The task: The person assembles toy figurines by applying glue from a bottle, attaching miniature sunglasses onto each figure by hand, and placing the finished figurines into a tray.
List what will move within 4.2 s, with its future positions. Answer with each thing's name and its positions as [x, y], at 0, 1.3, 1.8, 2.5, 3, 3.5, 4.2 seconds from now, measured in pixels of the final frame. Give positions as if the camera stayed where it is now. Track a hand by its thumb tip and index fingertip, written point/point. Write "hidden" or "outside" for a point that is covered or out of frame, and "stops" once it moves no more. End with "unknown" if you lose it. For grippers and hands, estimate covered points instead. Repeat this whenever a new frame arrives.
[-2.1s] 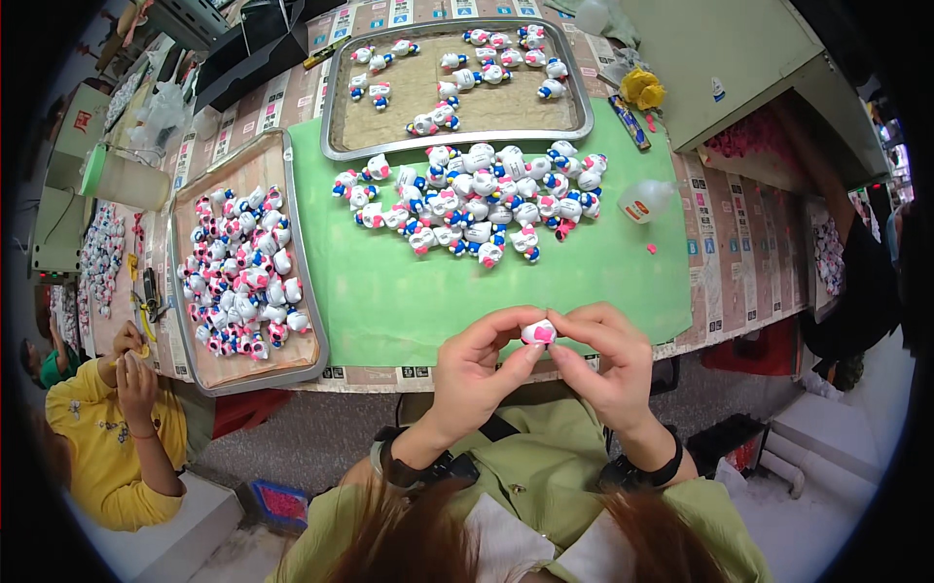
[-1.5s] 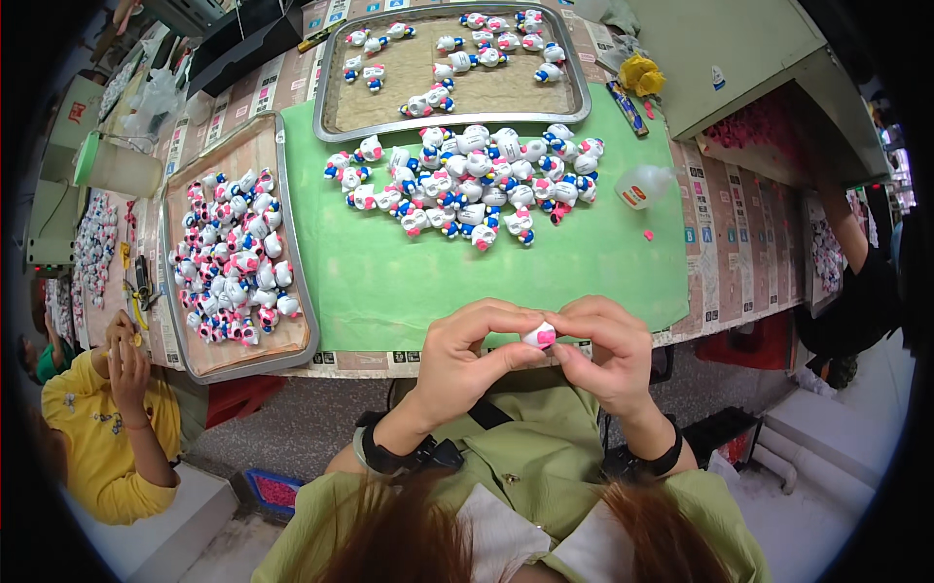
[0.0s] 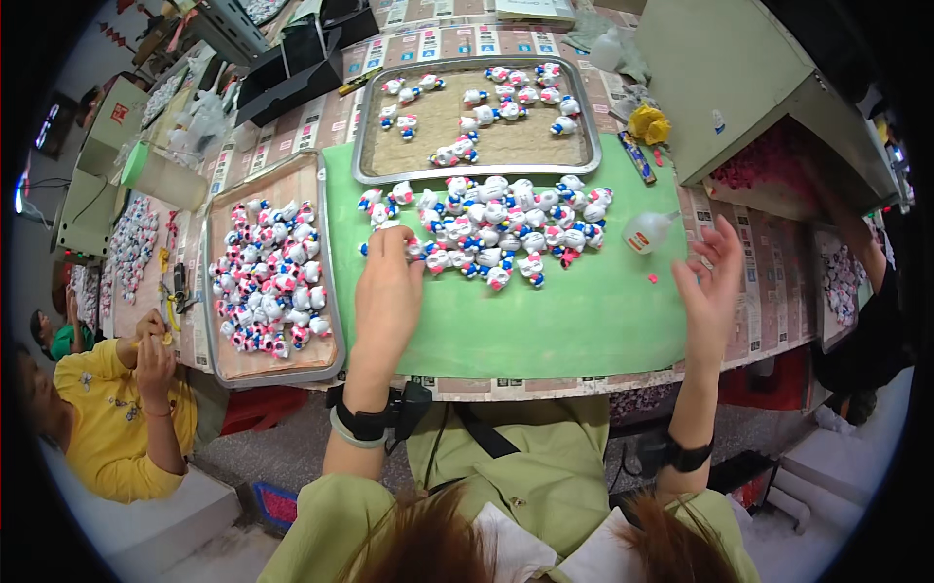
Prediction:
clear plastic glue bottle: [647, 232] [613, 360] [610, 363] [622, 358] [672, 236] [658, 223] [658, 223]
white cat figurine: [388, 230] [521, 326] [522, 327] [505, 323] [492, 320] [504, 322] [501, 327]
left hand: [417, 266]/[410, 239] [527, 349]/[523, 305] [530, 351]/[527, 307] unknown
right hand: [680, 263]/[719, 219] [591, 391]/[641, 345] [587, 389]/[633, 347] [597, 383]/[646, 344] [666, 246]/[688, 227] [572, 269]/[578, 257] [595, 297]/[596, 284]

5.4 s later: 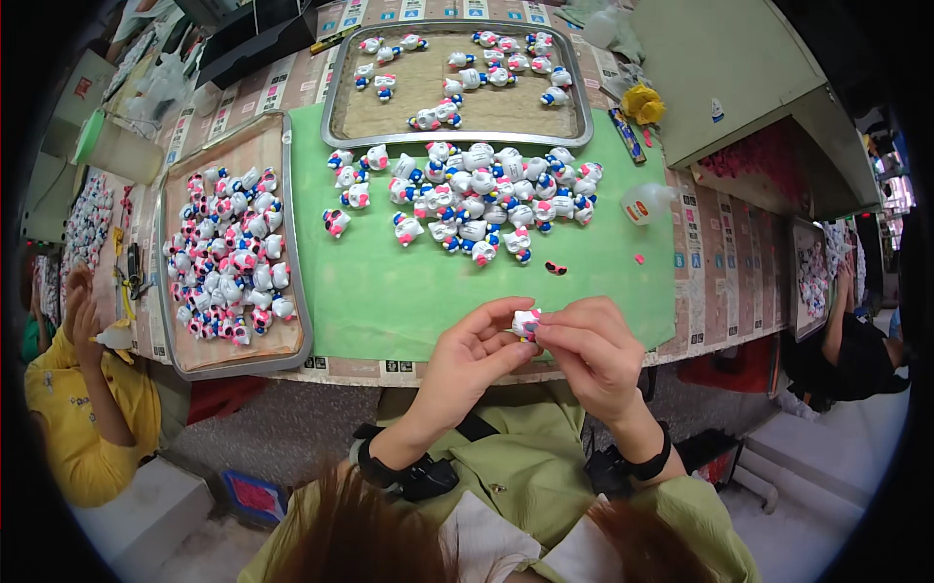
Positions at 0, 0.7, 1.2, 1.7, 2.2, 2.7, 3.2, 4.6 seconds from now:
white cat figurine: [527, 324] [530, 336] [537, 345] [525, 327] [521, 327] [364, 281] hidden hidden
miniature pink sunglasses: [531, 329] [532, 347] [536, 354] [515, 324] [511, 322] hidden hidden hidden
left hand: [526, 346]/[526, 300] [527, 356]/[531, 316] [530, 359]/[535, 330] [509, 333]/[525, 301] [506, 330]/[526, 302] [367, 281]/[367, 256] [350, 249]/[337, 216] [297, 265]/[271, 223]
right hand: [550, 341]/[548, 328] [549, 347]/[544, 319] [552, 353]/[549, 326] [531, 350]/[540, 314] [528, 347]/[538, 312] [552, 546]/[558, 556] [502, 495]/[468, 503] [530, 374]/[528, 364]

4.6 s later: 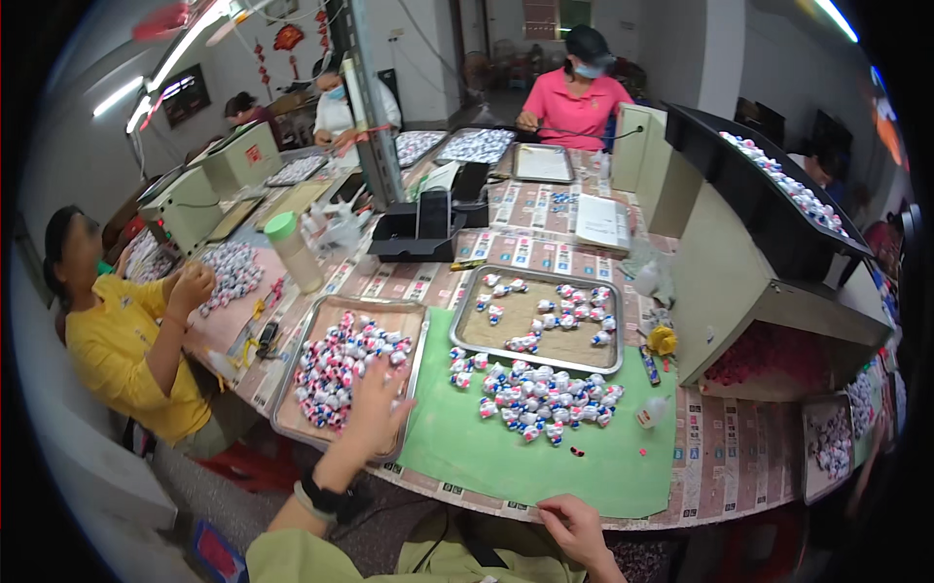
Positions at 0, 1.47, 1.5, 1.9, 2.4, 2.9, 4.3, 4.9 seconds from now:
clear plastic glue bottle: [651, 412] [651, 412] [651, 412] [651, 412] [651, 412] [651, 418] [581, 457] [588, 454]
white cat figurine: [489, 408] [489, 408] [489, 408] [488, 411] [487, 409] [491, 442] [531, 452] [531, 450]
left hand: [412, 402]/[406, 370] [483, 454]/[487, 447] [483, 455]/[487, 448] [483, 415]/[486, 404] [490, 419]/[488, 407] [497, 448]/[498, 434] [531, 469]/[534, 443] [530, 465]/[535, 443]
right hand: [543, 514]/[543, 508] [549, 498]/[553, 493] [549, 498]/[552, 493] [547, 509]/[549, 501] [652, 460]/[685, 437] [644, 424]/[665, 407] [568, 495]/[606, 467] [577, 492]/[614, 465]

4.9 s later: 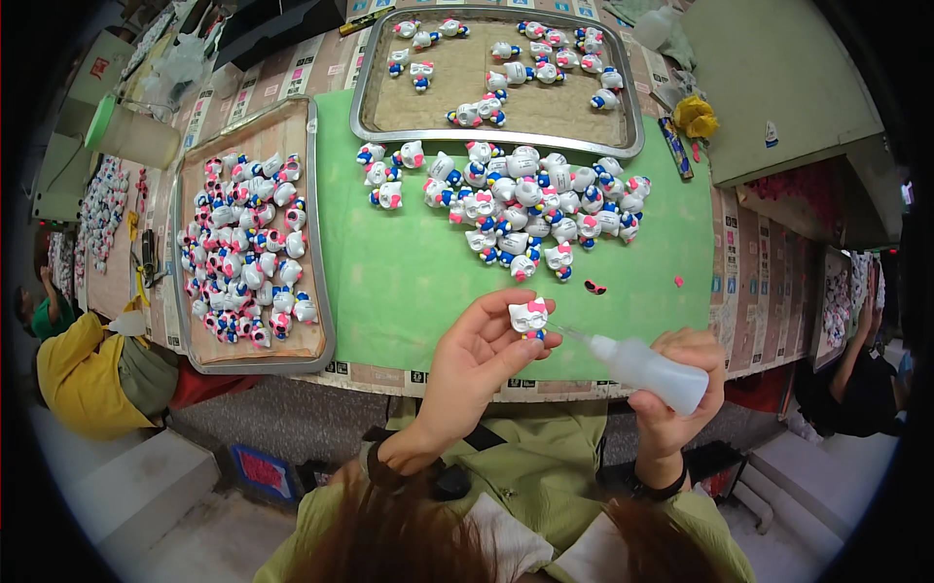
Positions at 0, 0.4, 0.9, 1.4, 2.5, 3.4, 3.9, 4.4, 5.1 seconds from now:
clear plastic glue bottle: [657, 375] [654, 372] [710, 244] [701, 230] stops
white cat figurine: [530, 318] [527, 318] [510, 304] [531, 314] [556, 335] [553, 341] [551, 336] [550, 341] [445, 334]
miniature pink sunglasses: [595, 287] [595, 287] [595, 287] [593, 281] [553, 346] [553, 350] [542, 330] [544, 332] hidden
left hand: [532, 342]/[531, 296] [532, 346]/[527, 295] [515, 330]/[506, 283] [531, 336]/[528, 293] [548, 353]/[554, 316] unknown
right hand: [619, 400]/[673, 350] [617, 397]/[670, 352] [705, 251]/[725, 238] [602, 293]/[602, 281] [572, 349]/[571, 322] [569, 353]/[566, 332] [549, 357]/[563, 319] [543, 362]/[562, 328] [559, 384]/[568, 358]

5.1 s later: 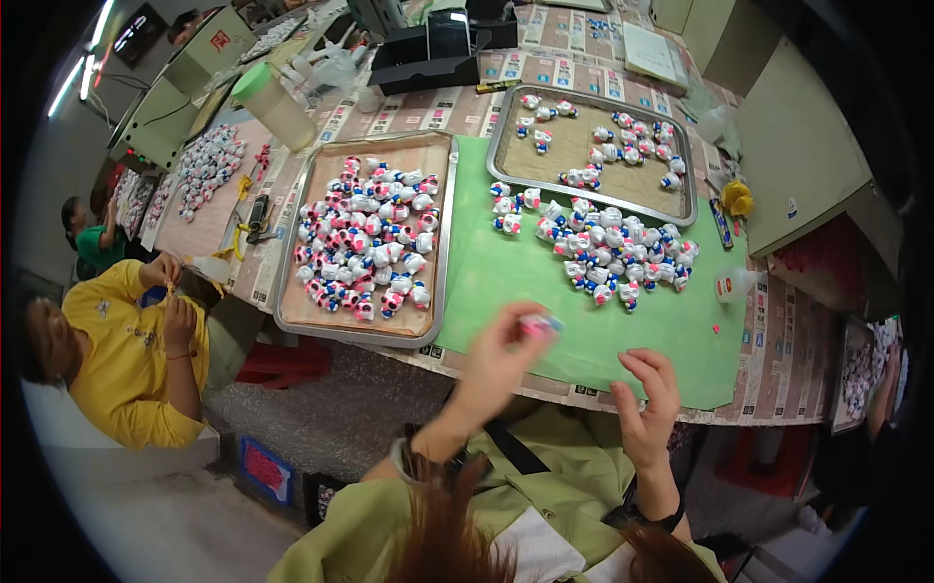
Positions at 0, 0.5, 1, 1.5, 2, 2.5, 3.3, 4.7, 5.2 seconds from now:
clear plastic glue bottle: [733, 286] [733, 286] [733, 286] [733, 286] [733, 286] [733, 286] [733, 286] [690, 394] [687, 398]
white cat figurine: [628, 294] [628, 294] [628, 294] [628, 294] [628, 294] [628, 294] [624, 288] [614, 356] [612, 356]
handful of miniature pink sunglasses: hidden hidden hidden hidden [814, 260] [719, 339] [683, 315] stops
left hand: [544, 332]/[540, 310] [491, 307]/[493, 286] [583, 357]/[589, 349] [594, 358]/[601, 349] [608, 356]/[617, 351] [605, 356]/[614, 350] [622, 303]/[619, 284] [618, 379]/[618, 340] [618, 376]/[620, 338]
right hand: [617, 384]/[627, 360] [717, 374]/[729, 355] [748, 197]/[776, 197] [769, 200]/[774, 196] [822, 237]/[817, 228] [742, 306]/[730, 309] [745, 297]/[759, 286] [659, 416]/[701, 384] [656, 421]/[699, 387]

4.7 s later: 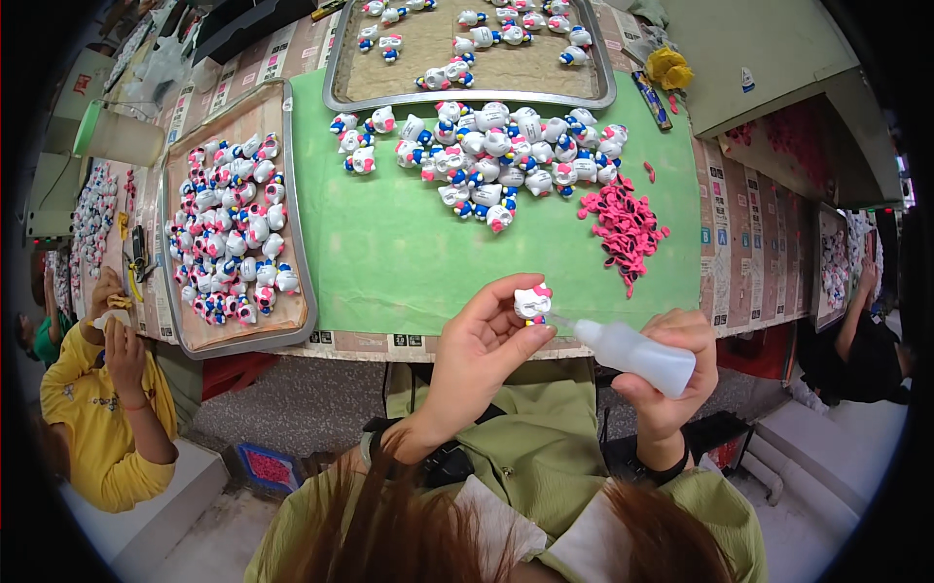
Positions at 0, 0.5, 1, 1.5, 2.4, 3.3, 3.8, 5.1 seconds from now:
clear plastic glue bottle: [641, 357] [637, 363] [651, 359] [727, 251] [701, 181] stops
white cat figurine: [533, 303] [530, 305] [529, 306] [513, 296] [517, 300] [539, 311] [535, 312] [544, 332]
miniature pink sunglasses: hidden hidden hidden hidden [600, 281] [545, 278] [550, 268] [542, 343]
left hand: [543, 333]/[535, 279] [542, 331]/[536, 278] [539, 333]/[532, 278] [525, 321]/[516, 270] [527, 323]/[520, 278] [545, 335]/[547, 293] [544, 335]/[544, 290] [542, 350]/[543, 318]
right hand: [604, 381]/[656, 333] [601, 388]/[654, 338] [612, 383]/[666, 338] [717, 261]/[729, 243] [618, 300]/[623, 281] [561, 286]/[557, 272] [568, 291]/[564, 274] [565, 338]/[561, 315]

